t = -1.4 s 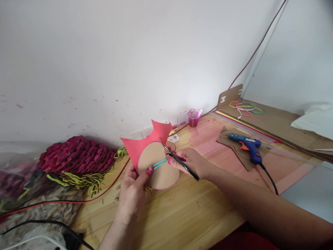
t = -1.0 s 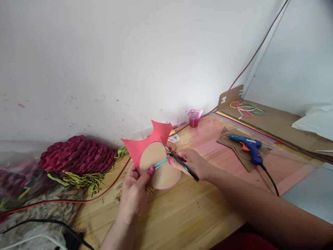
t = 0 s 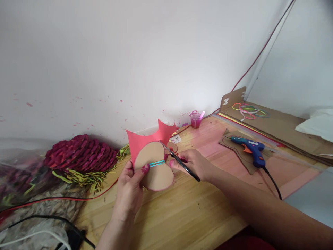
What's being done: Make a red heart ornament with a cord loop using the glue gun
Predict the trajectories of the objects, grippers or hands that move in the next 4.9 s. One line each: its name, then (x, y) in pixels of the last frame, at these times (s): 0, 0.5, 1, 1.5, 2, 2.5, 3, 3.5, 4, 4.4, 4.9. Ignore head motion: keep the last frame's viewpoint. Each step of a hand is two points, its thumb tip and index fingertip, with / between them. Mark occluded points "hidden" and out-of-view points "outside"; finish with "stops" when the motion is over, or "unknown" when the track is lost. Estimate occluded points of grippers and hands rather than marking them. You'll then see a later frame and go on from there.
red paper-covered cardboard heart with cord: (154, 166) (148, 165) (149, 166) (149, 168) (141, 167) (144, 170) (142, 170) (144, 173) stops
black scissors: (181, 162) (180, 163) (181, 164) (181, 164) (181, 166) (181, 167) (182, 167) (182, 170) stops
large red paper offcut: (150, 138) (148, 137) (150, 138) (162, 141) (159, 142) (161, 145) stops
left hand: (149, 164)/(142, 153) (143, 161)/(135, 156) (144, 161)/(135, 156) (145, 161)/(135, 155) (139, 159)/(127, 153) (141, 162)/(130, 153) (141, 161)/(131, 151) (143, 166)/(135, 154) (144, 167)/(135, 154) (142, 167)/(133, 156) (142, 166)/(132, 156)
right hand: (169, 163)/(186, 166) (169, 168)/(186, 169) (169, 168)/(186, 169) (169, 167)/(187, 166) (169, 171)/(185, 170) (169, 172)/(184, 173) (170, 172)/(186, 172) (170, 175)/(185, 175) (170, 176)/(185, 176) (170, 176)/(187, 175) (169, 175)/(181, 179)

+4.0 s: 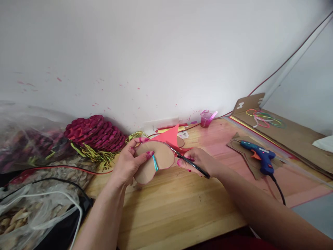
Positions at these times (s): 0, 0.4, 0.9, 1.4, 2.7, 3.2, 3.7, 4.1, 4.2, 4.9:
red paper-covered cardboard heart with cord: (153, 160) (152, 159) (153, 160) (154, 160) (160, 170) (167, 180) (171, 189) stops
black scissors: (190, 162) (189, 162) (190, 163) (190, 163) (195, 171) (209, 186) (216, 192) stops
large red paper offcut: (171, 138) (170, 138) (172, 138) (171, 138) (183, 150) (192, 161) (198, 169) (199, 166) (199, 166) (199, 169)
left hand: (154, 152)/(146, 140) (152, 152)/(144, 141) (153, 152)/(143, 141) (154, 152)/(143, 142) (161, 163)/(155, 147) (169, 174)/(164, 154) (173, 182)/(171, 157) (174, 182)/(171, 157) (174, 183)/(171, 157) (174, 186)/(173, 161)
right hand: (176, 166)/(190, 169) (177, 166)/(192, 168) (176, 165)/(186, 171) (174, 165)/(190, 170) (183, 176)/(200, 176) (192, 188)/(211, 191) (196, 195)/(216, 196) (197, 199)/(215, 200) (197, 199)/(215, 199) (200, 202)/(218, 199)

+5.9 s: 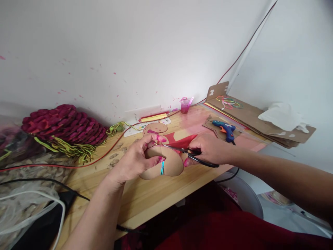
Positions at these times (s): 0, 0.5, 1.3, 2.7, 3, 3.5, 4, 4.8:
red paper-covered cardboard heart with cord: (162, 162) (163, 161) (164, 159) (161, 154) (151, 158) (151, 179) (147, 181) (160, 188)
black scissors: (193, 154) (193, 154) (193, 154) (209, 151) (219, 151) (221, 162) (206, 150) (201, 153)
large red paper offcut: (179, 142) (178, 141) (177, 142) (180, 149) (180, 149) (180, 149) (180, 149) (188, 149)
left hand: (164, 159)/(164, 143) (164, 159)/(164, 144) (165, 159)/(164, 144) (157, 152)/(151, 142) (144, 168)/(143, 161) (155, 195)/(153, 184) (164, 181)/(168, 175) (157, 149)/(151, 146)
right hand: (182, 162)/(200, 157) (182, 159)/(199, 156) (185, 158)/(199, 155) (199, 156)/(209, 158) (213, 154)/(215, 161) (218, 152)/(215, 166) (202, 154)/(211, 158) (200, 159)/(191, 146)

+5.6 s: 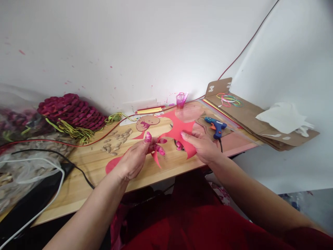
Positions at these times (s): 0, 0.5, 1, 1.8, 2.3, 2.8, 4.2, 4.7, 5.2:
large red paper offcut: (180, 131) (183, 133) (180, 136) (181, 139) (182, 138) (187, 137) (236, 97) (238, 107) (224, 93)
small red paper triangle: hidden hidden hidden (159, 156) (159, 156) (162, 155) hidden hidden (150, 132)
left hand: (151, 135)/(164, 142) (158, 141)/(160, 149) (170, 141)/(165, 150) (136, 138)/(137, 138) (138, 137)/(138, 138) (163, 149)/(164, 143) unknown
right hand: (180, 134)/(178, 142) (182, 135)/(181, 143) (179, 138)/(178, 145) (182, 143)/(182, 146) (182, 142)/(181, 142) (184, 140)/(183, 143) (232, 96)/(236, 98) (244, 105)/(247, 104) (225, 91)/(229, 93)

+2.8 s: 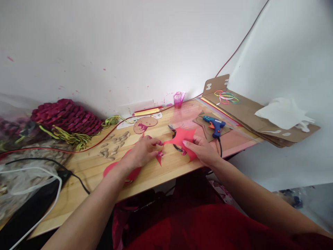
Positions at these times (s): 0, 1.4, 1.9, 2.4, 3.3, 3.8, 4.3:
large red paper offcut: (184, 138) (237, 92) (239, 102) (226, 87) (189, 115) (228, 91) (227, 99)
small red paper triangle: (159, 158) hidden hidden (146, 135) (141, 130) (138, 128) (141, 129)
right hand: (181, 142)/(181, 144) (229, 94)/(232, 95) (242, 102)/(244, 101) (221, 89)/(225, 91) (191, 120)/(191, 122) (226, 93)/(231, 98) (232, 99)/(238, 108)

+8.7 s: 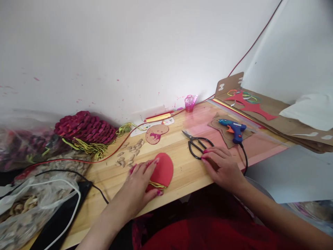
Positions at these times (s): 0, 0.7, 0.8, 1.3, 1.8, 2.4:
red paper-covered cardboard heart with cord: (156, 172) (166, 164) stops
small pink-stained cardboard heart: (156, 133) (156, 133) (158, 131) (154, 126) (156, 131) (153, 135)
left hand: (158, 186)/(158, 160) (154, 143)/(155, 143) (155, 142)/(156, 142) (142, 130)/(141, 129) (139, 129)/(135, 128) (136, 128)/(134, 129)

